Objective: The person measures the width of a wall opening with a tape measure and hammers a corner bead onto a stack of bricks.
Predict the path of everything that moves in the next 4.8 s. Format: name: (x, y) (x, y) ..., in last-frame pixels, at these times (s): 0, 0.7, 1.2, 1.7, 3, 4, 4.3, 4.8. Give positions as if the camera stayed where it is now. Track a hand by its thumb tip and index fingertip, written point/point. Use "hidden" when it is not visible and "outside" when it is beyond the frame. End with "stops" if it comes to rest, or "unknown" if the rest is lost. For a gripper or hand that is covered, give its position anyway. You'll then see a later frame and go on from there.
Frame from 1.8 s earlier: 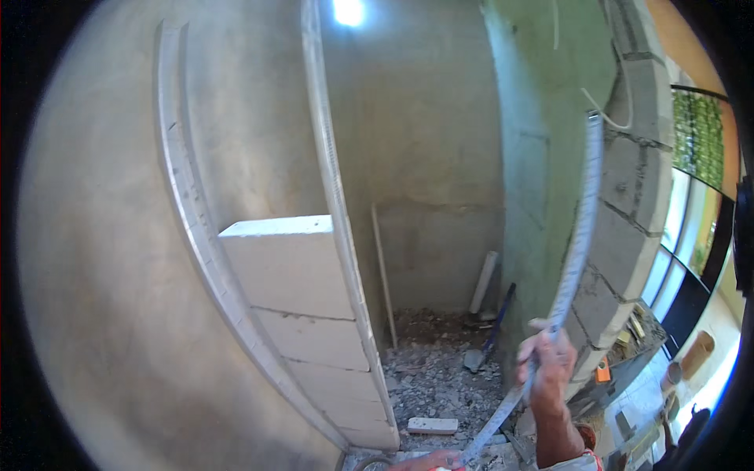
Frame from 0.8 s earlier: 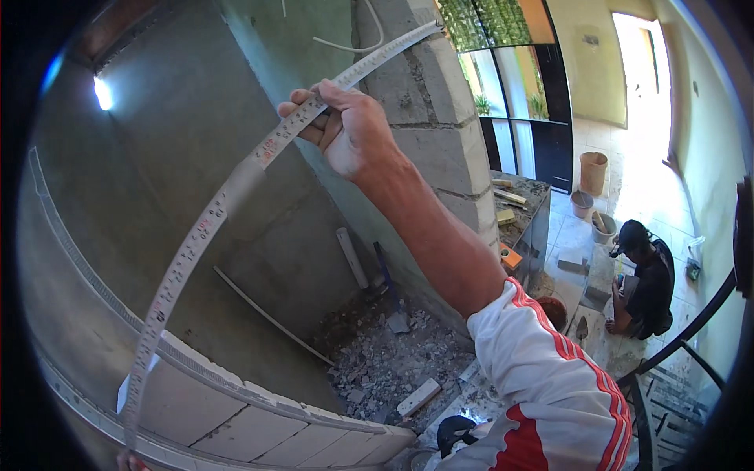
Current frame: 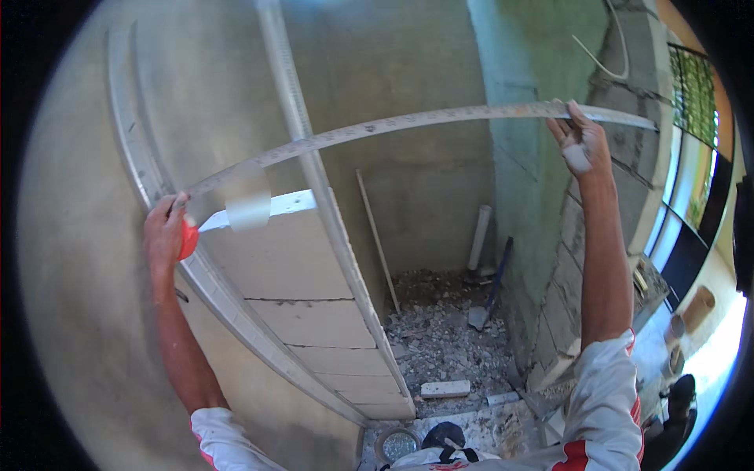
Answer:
left hand: (181, 197)/(181, 201) (185, 192)/(185, 201) (185, 191)/(184, 200) (185, 188)/(184, 199) (186, 190)/(186, 196) (191, 195)/(184, 186) (186, 190)/(184, 193) (185, 190)/(184, 198)
right hand: (573, 104)/(565, 104) (575, 108)/(568, 107) (576, 108)/(572, 108) (582, 109)/(578, 108) (583, 110)/(572, 107) (564, 111)/(545, 112) (556, 111)/(534, 113) (544, 113)/(524, 116)

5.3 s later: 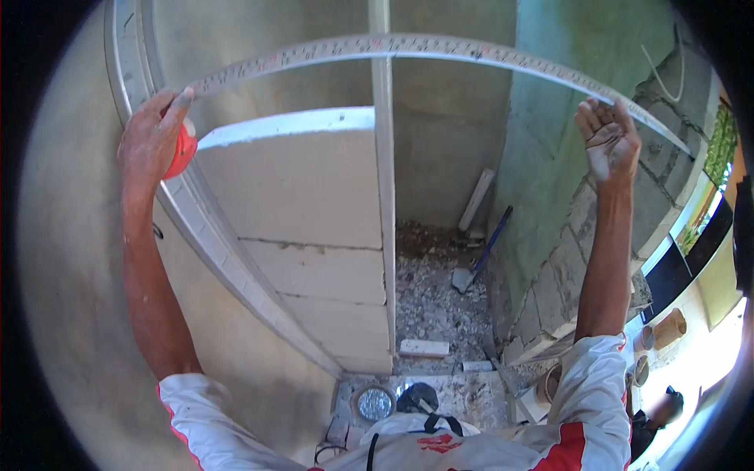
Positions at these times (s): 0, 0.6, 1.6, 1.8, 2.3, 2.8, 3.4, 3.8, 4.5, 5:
red tape measure: (181, 150) (183, 153) (192, 155) (192, 160) (195, 159) (199, 161) (194, 146) (191, 152) stops
left hand: (187, 92)/(180, 108) (190, 90)/(181, 98) (188, 89)/(174, 85) (182, 92)/(170, 89) (181, 92)/(166, 82) (177, 97)/(162, 89) (171, 103)/(167, 96) (175, 102)/(171, 101) (172, 104)/(170, 106) (190, 94)/(185, 110)
right hand: (620, 108)/(604, 100) (620, 105)/(600, 94) (613, 91)/(598, 90) (614, 98)/(596, 94) (614, 104)/(593, 98) (609, 105)/(590, 99) (651, 132)/(617, 119) (669, 136)/(652, 126) (651, 127)/(648, 122) (660, 134)/(657, 130)

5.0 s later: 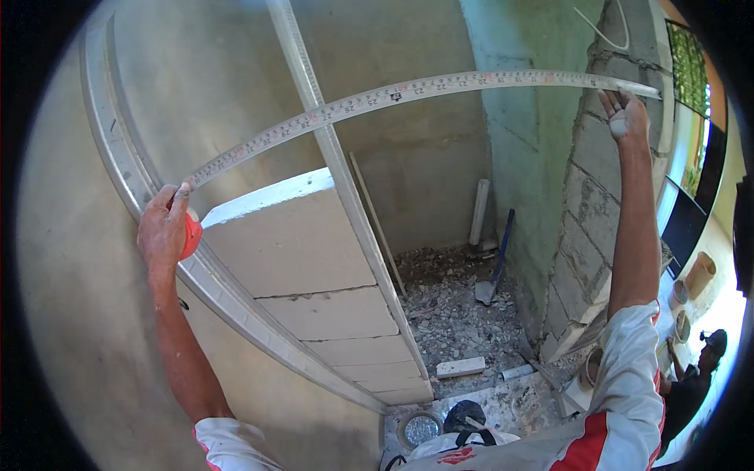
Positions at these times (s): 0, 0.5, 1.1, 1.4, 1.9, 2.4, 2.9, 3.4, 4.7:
red tape measure: (190, 234) (191, 233) (196, 230) (194, 231) (194, 232) (195, 231) (196, 230) (196, 231) (171, 241)
left hand: (183, 184)/(182, 197) (186, 186)/(185, 196) (188, 184)/(184, 201) (186, 185)/(182, 202) (189, 184)/(184, 201) (189, 183)/(186, 195) (188, 183)/(187, 196) (188, 183)/(186, 195) (169, 200)/(161, 189)
right hand: (620, 90)/(617, 87) (627, 94)/(618, 93) (604, 185)/(595, 186) (592, 193)/(583, 195) (587, 87)/(574, 97) (573, 66)/(562, 73) (577, 70)/(562, 73) (578, 71)/(565, 71) (554, 78)/(536, 77)

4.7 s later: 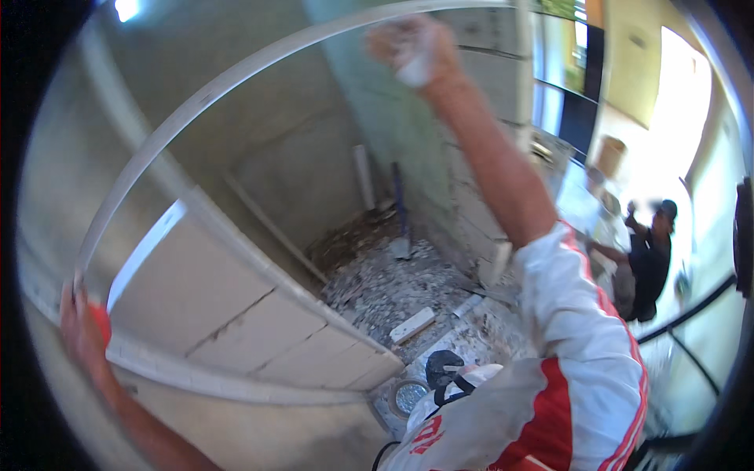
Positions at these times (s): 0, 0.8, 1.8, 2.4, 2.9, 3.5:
red tape measure: (100, 324) (114, 299) (109, 309) (109, 307) (113, 300) (110, 300)
left hand: (82, 285)/(73, 277) (91, 261)/(93, 269) (89, 270)/(88, 269) (82, 264)/(84, 276) (84, 260)/(88, 273) (86, 260)/(91, 273)
right hand: (406, 13)/(386, 18) (485, 289)/(483, 290) (508, 353)/(510, 356) (517, 356)/(521, 355) (497, 158)/(492, 166) outside

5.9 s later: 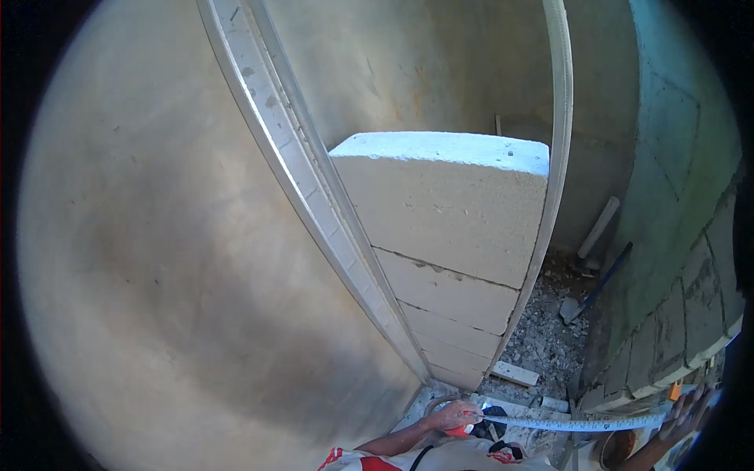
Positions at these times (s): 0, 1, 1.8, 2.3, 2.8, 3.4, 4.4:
red tape measure: (459, 429) (489, 439) (509, 447) (511, 453) (512, 454) (506, 453) (530, 464)
left hand: (477, 420)/(480, 414) (498, 433)/(499, 433) (522, 437)/(526, 437) (522, 446)/(526, 445) (523, 446)/(522, 445) (522, 447)/(523, 449) (536, 455)/(537, 453)

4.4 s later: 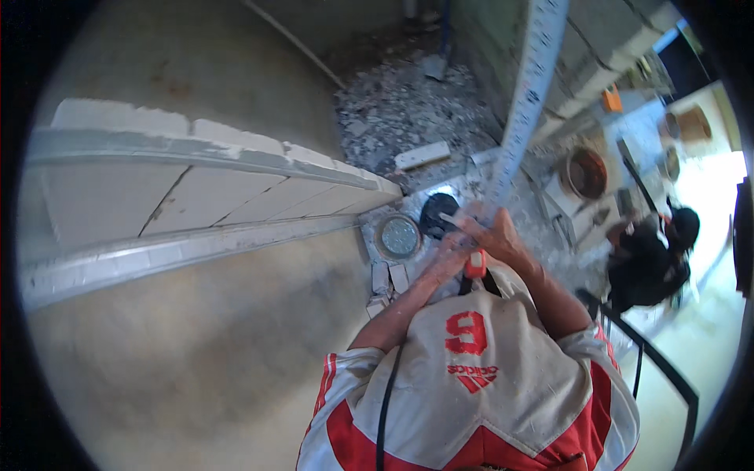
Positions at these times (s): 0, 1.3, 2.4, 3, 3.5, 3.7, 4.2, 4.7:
red tape measure: (475, 264) (524, 248) (497, 231) (541, 218) (596, 201) (600, 203) (586, 207) (561, 212)
left hand: (479, 246)/(481, 240) (535, 220)/(534, 209) (504, 182)/(508, 165) (542, 143)/(540, 150) (623, 119)/(619, 126) (628, 125)/(618, 127) (611, 146)/(601, 143) (586, 159)/(571, 152)
right hand: (464, 223)/(465, 222) (574, 168)/(552, 140) (541, 163)/(518, 124) (530, 192)/(544, 156) (583, 212)/(564, 175) (592, 197)/(566, 185) (572, 188)/(550, 189) (527, 202)/(517, 200)

